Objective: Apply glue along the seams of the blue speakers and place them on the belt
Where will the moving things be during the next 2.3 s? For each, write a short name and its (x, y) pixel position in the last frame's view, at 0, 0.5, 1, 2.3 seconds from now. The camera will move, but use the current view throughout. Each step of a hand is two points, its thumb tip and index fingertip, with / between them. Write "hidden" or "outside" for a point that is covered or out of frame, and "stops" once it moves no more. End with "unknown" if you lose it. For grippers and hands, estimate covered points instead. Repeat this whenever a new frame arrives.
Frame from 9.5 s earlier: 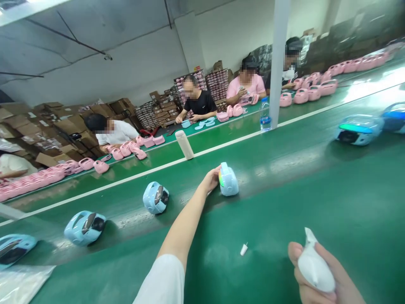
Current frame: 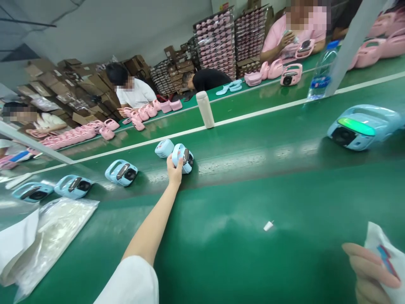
blue speaker with handle: (183, 158) (199, 163) (193, 164) (185, 164)
blue speaker with handle: (362, 128) (362, 128) (362, 128) (265, 155)
left hand: (181, 157)/(178, 153) (193, 161)/(190, 157) (218, 168)/(206, 151) (271, 137)/(260, 142)

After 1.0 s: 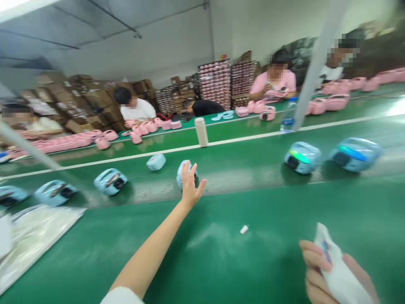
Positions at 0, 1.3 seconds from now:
white glue tube: (340, 272) (380, 290)
blue speaker with handle: (302, 158) (244, 171)
left hand: (207, 179)/(199, 165) (250, 158)/(242, 162)
right hand: (350, 255)/(334, 262) (392, 275)/(356, 271)

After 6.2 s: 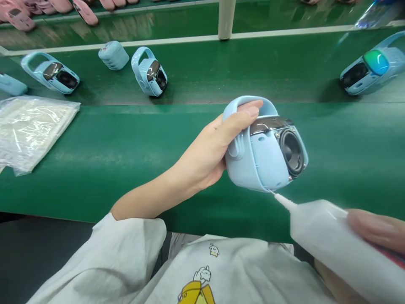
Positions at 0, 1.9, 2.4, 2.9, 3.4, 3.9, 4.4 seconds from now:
white glue tube: hidden hidden hidden hidden (355, 145) (345, 152) (339, 139)
blue speaker with handle: (266, 145) (269, 147) (273, 149) (282, 107) (201, 49) (215, 36) (215, 29)
blue speaker with handle: (373, 68) (373, 68) (373, 68) (373, 68) (373, 68) (373, 68) (356, 44)
left hand: (253, 110)/(268, 105) (278, 139)/(288, 112) (274, 135)/(282, 110) (240, 103)/(251, 98) (191, 49)/(184, 42) (220, 46)/(202, 22) (315, 51)/(309, 51)

